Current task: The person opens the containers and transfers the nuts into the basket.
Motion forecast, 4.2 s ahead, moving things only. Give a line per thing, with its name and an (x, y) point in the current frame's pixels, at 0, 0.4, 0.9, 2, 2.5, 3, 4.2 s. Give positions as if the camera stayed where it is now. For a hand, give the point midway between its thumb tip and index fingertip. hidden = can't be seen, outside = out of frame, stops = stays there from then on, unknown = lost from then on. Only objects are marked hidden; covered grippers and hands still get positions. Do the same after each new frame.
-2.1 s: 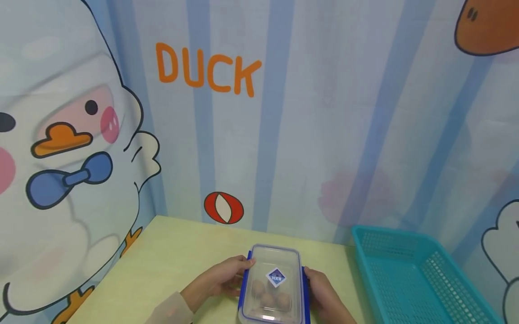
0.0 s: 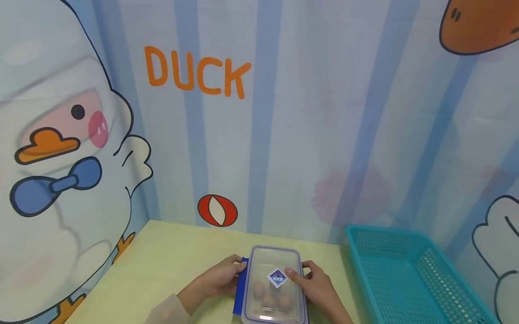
clear plastic lid with blue rim: (275, 283) (279, 284) (279, 284) (280, 279) (266, 266) (238, 235) (221, 234)
left hand: (247, 256) (250, 260) (255, 268) (256, 262) (244, 247) (217, 216) (201, 212)
right hand: (290, 260) (296, 261) (300, 277) (302, 274) (289, 266) (262, 243) (253, 227)

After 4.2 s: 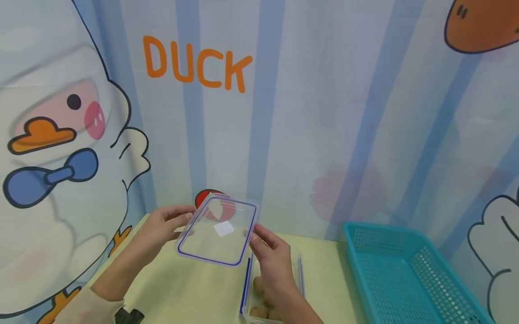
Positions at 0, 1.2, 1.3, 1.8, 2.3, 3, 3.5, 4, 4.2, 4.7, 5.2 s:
clear plastic lid with blue rim: (220, 229) (178, 266) (178, 268) (182, 274) stops
left hand: (199, 208) (167, 239) (167, 242) (170, 250) (171, 253) (169, 249) (203, 234) (248, 240) (254, 245) stops
right hand: (252, 223) (212, 259) (211, 262) (214, 266) (214, 267) (207, 271) (243, 251) (257, 265) (258, 269) (258, 274) (257, 275)

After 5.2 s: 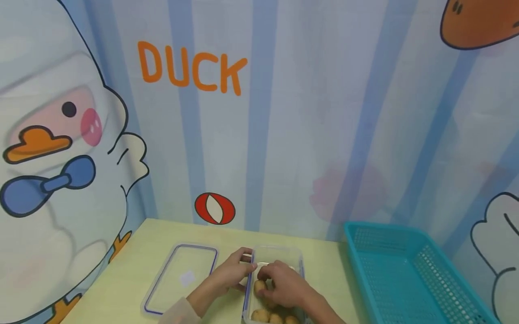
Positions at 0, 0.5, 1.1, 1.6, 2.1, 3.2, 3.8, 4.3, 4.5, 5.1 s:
walnut: (260, 288) (259, 288) (260, 282) (264, 277) (286, 251) (362, 229) (361, 238) (360, 256) stops
right hand: (258, 278) (257, 278) (257, 273) (260, 268) (282, 246) (353, 222) (351, 231) (351, 226) (344, 217) (289, 230)

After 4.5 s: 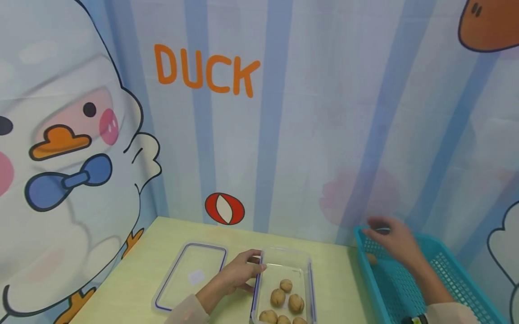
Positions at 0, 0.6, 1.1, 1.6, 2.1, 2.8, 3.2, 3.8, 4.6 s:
right hand: (355, 219) (300, 231) (280, 258) (279, 269) (280, 274) stops

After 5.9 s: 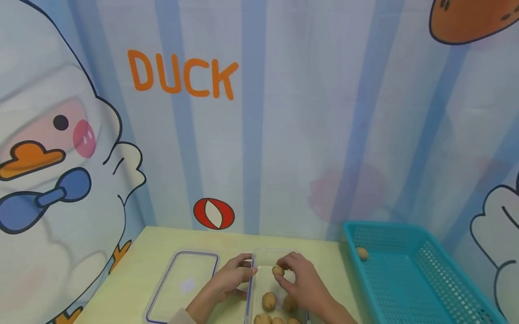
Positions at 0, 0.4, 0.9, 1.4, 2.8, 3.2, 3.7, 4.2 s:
small walnut: (278, 271) (295, 255) (341, 227) (362, 232) (401, 306) hidden hidden hidden
right hand: (273, 263) (289, 248) (331, 223) (351, 225) (351, 225) (312, 231) (274, 257) (264, 271)

